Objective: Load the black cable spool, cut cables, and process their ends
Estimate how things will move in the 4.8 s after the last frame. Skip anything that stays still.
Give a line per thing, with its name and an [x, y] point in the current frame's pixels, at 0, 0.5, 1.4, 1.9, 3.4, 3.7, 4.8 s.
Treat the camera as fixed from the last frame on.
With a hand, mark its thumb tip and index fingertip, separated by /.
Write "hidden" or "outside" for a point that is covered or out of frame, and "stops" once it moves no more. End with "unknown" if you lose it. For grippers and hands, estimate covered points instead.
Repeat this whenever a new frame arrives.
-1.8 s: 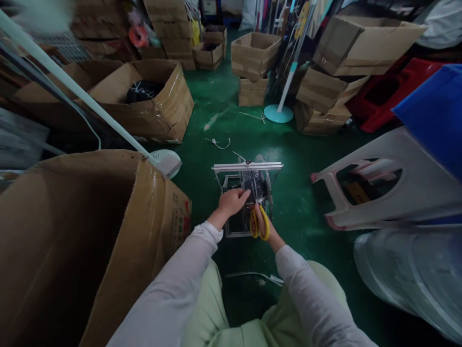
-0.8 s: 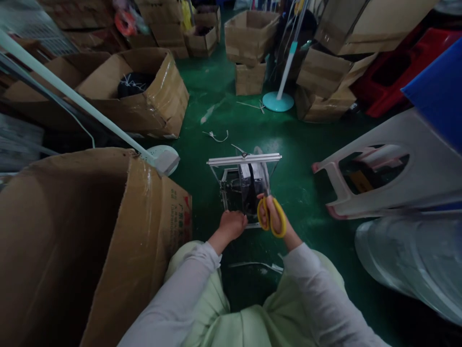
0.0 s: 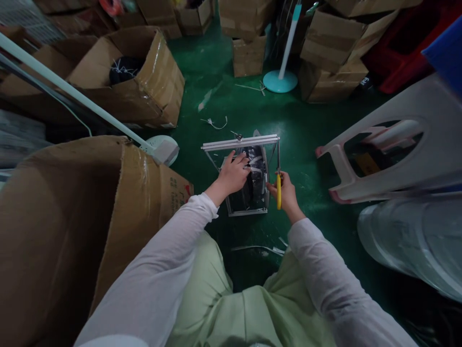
yellow-handled scissors: [279, 179] [277, 178] [276, 177] [276, 177] [288, 173] [281, 185] [285, 173]
left hand: [246, 176]/[251, 173] [252, 175]/[250, 170] [242, 177]/[245, 176] [252, 181]/[252, 176] [277, 214]/[270, 198] [284, 217]/[273, 194] [278, 217]/[268, 196]
right hand: [268, 183]/[275, 174] [268, 181]/[274, 172] [267, 181]/[272, 172] [266, 180]/[273, 172] [271, 177]/[283, 169] [269, 190]/[281, 180] [269, 179]/[283, 169]

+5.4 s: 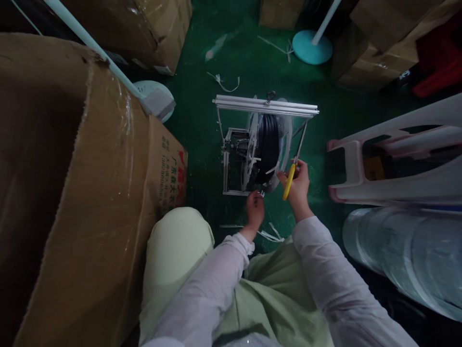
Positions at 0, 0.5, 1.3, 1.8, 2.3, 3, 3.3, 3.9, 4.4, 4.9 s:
yellow-handled scissors: [293, 168] [295, 165] [301, 157] [303, 159] [307, 158] [295, 164] [298, 162] [291, 165] [295, 162] [305, 172]
left hand: [261, 197]/[259, 190] [255, 193]/[255, 192] [254, 203]/[254, 206] [248, 196]/[250, 198] [251, 179]/[249, 178] [265, 195]/[260, 184] [268, 189]/[266, 180] [290, 201]/[284, 178] [276, 204]/[273, 186] [294, 208]/[278, 181]
right hand: [278, 172]/[291, 162] [279, 169]/[293, 160] [283, 159]/[298, 153] [283, 163]/[299, 155] [288, 160]/[302, 153] [281, 167]/[292, 158] [282, 165]/[296, 155] [276, 172]/[294, 158] [282, 166]/[296, 156] [291, 176]/[300, 166]

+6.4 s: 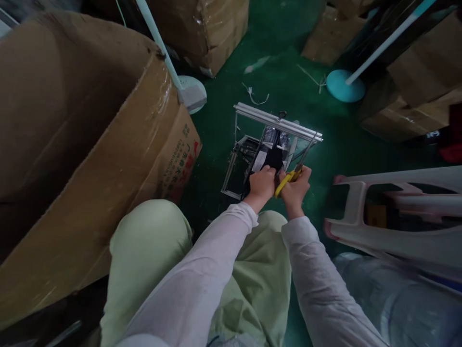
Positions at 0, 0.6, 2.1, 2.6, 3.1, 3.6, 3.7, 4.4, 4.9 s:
yellow-handled scissors: [295, 173] [300, 168] [295, 166] [290, 180] [296, 166] [289, 175] stops
left hand: [277, 174]/[274, 177] [271, 210]/[268, 196] [275, 214]/[269, 199] [289, 216]/[280, 190] [274, 217]/[267, 200] [276, 211]/[271, 196] [267, 201]/[267, 194] [265, 197]/[266, 198] [266, 194]/[267, 194]
right hand: [281, 171]/[295, 170] [283, 167]/[298, 165] [284, 166]/[298, 162] [278, 185]/[290, 179] [285, 172]/[298, 166] [279, 178]/[293, 173] stops

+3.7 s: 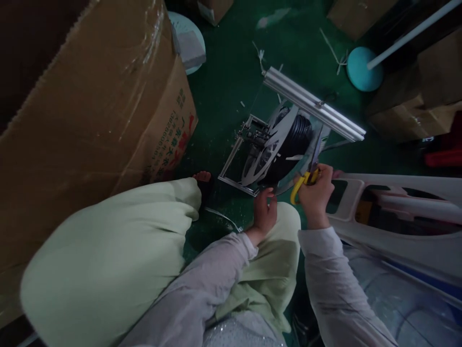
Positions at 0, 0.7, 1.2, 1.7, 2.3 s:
yellow-handled scissors: [310, 171] [303, 176] [305, 173] [303, 174] [299, 179]
left hand: [274, 197]/[274, 189] [270, 190]/[270, 192] [271, 188]/[272, 187] [273, 191]/[272, 189] [279, 192]/[277, 197]
right hand: [296, 175]/[311, 170] [292, 177]/[305, 173] [294, 175]/[306, 170] [292, 176]/[304, 171] [291, 176]/[301, 174]

